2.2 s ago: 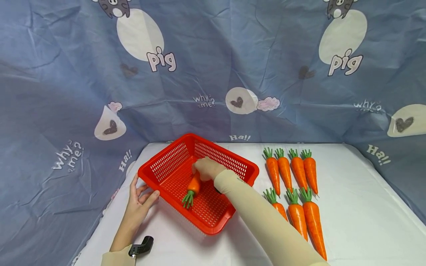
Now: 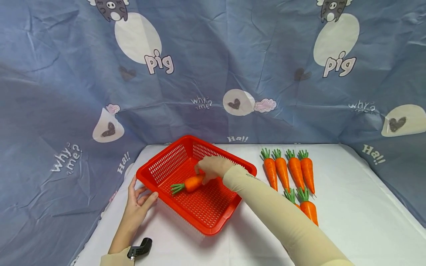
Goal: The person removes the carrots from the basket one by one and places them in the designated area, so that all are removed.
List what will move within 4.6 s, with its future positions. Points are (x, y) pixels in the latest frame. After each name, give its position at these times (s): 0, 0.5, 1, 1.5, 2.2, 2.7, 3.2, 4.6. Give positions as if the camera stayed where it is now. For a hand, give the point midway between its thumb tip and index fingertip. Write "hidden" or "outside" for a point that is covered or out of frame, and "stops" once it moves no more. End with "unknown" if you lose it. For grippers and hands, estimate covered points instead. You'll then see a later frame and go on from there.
orange carrot with green top: (196, 183) (199, 183) (199, 181) (199, 177) (203, 169) (207, 166) (210, 163) (223, 158)
right hand: (196, 180) (199, 182) (198, 181) (197, 178) (200, 172) (204, 169) (207, 167) (219, 162)

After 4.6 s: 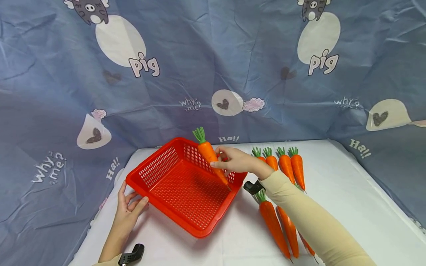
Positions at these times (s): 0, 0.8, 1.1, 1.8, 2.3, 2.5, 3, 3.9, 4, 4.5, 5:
orange carrot with green top: (212, 159) (220, 159) (223, 160) (236, 162) (248, 163) (253, 164) (264, 170) (286, 181) (289, 182) (302, 192) (312, 202)
right hand: (208, 163) (217, 164) (220, 165) (233, 166) (245, 167) (249, 168) (260, 171) (282, 182) (285, 185) (298, 196) (308, 204)

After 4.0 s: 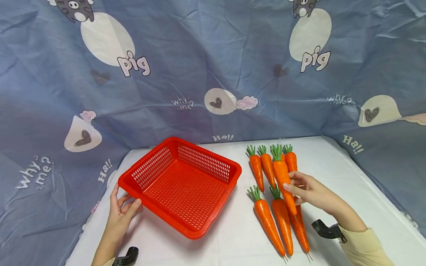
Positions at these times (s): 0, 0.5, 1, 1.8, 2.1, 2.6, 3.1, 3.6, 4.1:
orange carrot with green top: (283, 180) (296, 190) (305, 199) (316, 215) (319, 223) (315, 222) (312, 217) stops
right hand: (279, 183) (291, 194) (302, 201) (313, 218) (315, 227) (311, 227) (309, 218) (308, 216) (309, 214)

